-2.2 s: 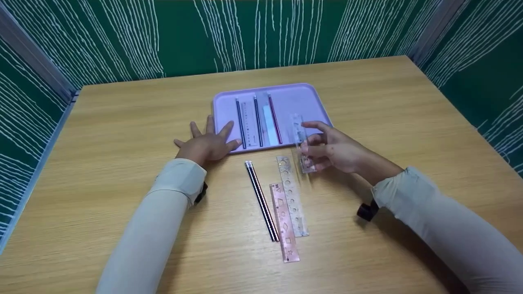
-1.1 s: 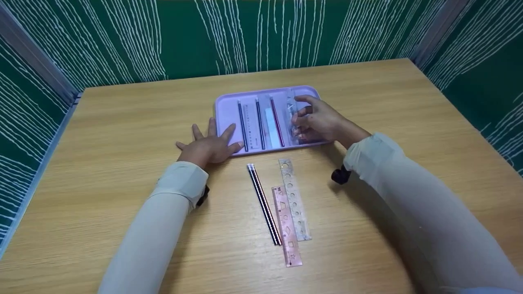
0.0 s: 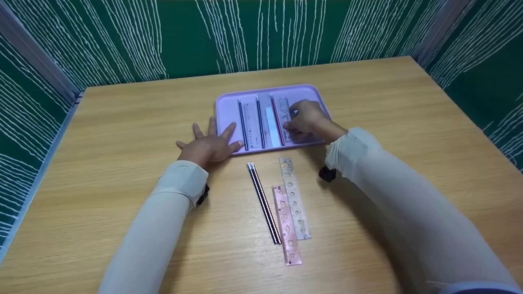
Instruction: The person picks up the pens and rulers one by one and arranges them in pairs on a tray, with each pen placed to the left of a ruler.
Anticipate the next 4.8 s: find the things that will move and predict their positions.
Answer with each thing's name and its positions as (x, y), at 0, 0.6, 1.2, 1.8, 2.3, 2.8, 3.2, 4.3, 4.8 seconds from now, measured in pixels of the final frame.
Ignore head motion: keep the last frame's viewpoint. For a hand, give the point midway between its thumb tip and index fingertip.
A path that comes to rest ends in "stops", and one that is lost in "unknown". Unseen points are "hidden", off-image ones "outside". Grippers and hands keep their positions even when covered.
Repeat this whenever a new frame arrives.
red striped pencil: (266, 203) (266, 203) (266, 203) (266, 203) (266, 203) (264, 204) (267, 203) (275, 185) (281, 177)
right hand: (298, 116) (298, 109) (290, 128) (275, 156) (269, 170) (265, 178) (268, 180) (275, 160) (286, 160)

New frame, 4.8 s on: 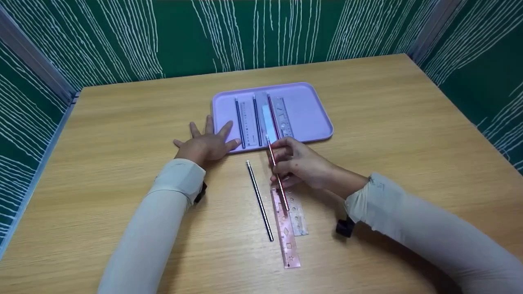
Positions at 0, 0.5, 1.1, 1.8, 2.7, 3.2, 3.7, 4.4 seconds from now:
red striped pencil: (278, 174) (283, 161) (295, 144) (300, 119) (294, 112) (292, 114) stops
right hand: (283, 157) (290, 152) (302, 134) (307, 109) (301, 102) (300, 107) (299, 113) (297, 122)

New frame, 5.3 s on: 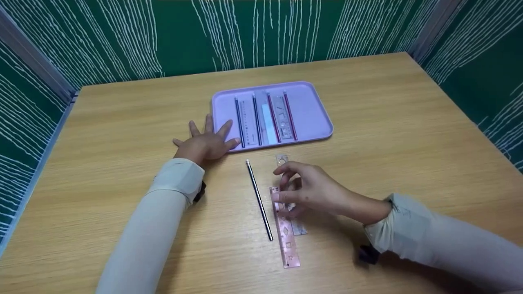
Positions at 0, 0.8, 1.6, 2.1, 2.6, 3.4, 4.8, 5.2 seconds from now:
pink stencil ruler: (284, 226) (284, 227) (285, 225) (283, 216) (286, 208) (293, 189) (308, 136) (305, 130)
right hand: (283, 186) (289, 204) (291, 201) (290, 193) (294, 180) (300, 168) (318, 124) (317, 118)

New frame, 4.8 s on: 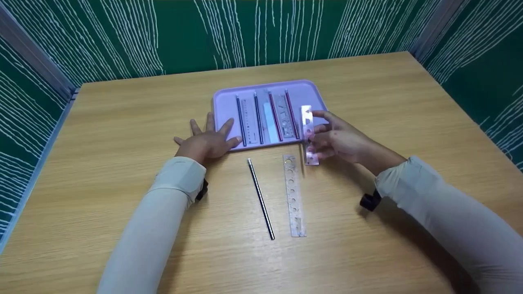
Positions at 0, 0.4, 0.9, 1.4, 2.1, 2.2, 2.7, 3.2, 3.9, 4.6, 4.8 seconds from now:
pink stencil ruler: (310, 135) (306, 129) (306, 121) (305, 114) (298, 111) (298, 111) (298, 114) stops
right hand: (320, 123) (319, 117) (320, 111) (319, 103) (313, 101) (313, 101) (314, 109) (306, 105) (286, 138) (272, 167) (270, 172)

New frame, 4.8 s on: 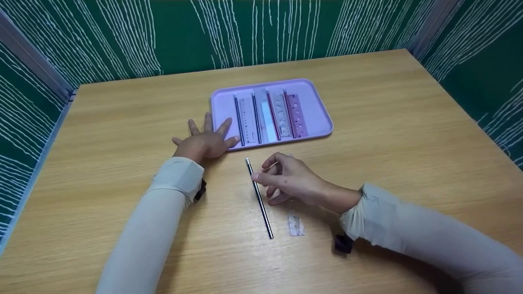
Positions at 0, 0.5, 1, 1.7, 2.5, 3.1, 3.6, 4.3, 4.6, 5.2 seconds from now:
black striped pencil: (259, 198) (259, 198) (259, 198) (265, 195) (265, 193) (267, 187) (268, 188) (268, 186) (268, 182) (283, 159)
right hand: (268, 172) (264, 180) (267, 189) (272, 186) (274, 184) (273, 181) (273, 179) (274, 176) (276, 172) (290, 151)

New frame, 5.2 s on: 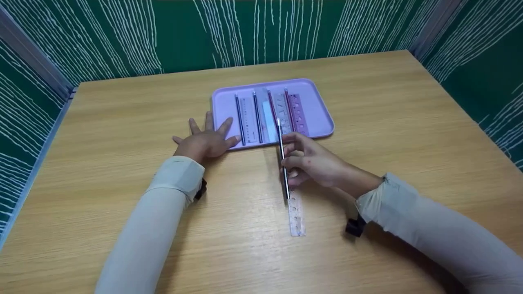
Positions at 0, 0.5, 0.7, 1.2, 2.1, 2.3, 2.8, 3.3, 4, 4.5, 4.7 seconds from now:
black striped pencil: (284, 159) (294, 145) (298, 135) (302, 116) (306, 105) (307, 105) (306, 111) (305, 112) (303, 106) stops
right hand: (292, 151) (302, 136) (306, 128) (310, 106) (316, 96) (318, 97) (315, 106) (314, 108) (317, 104) (306, 118) (304, 127)

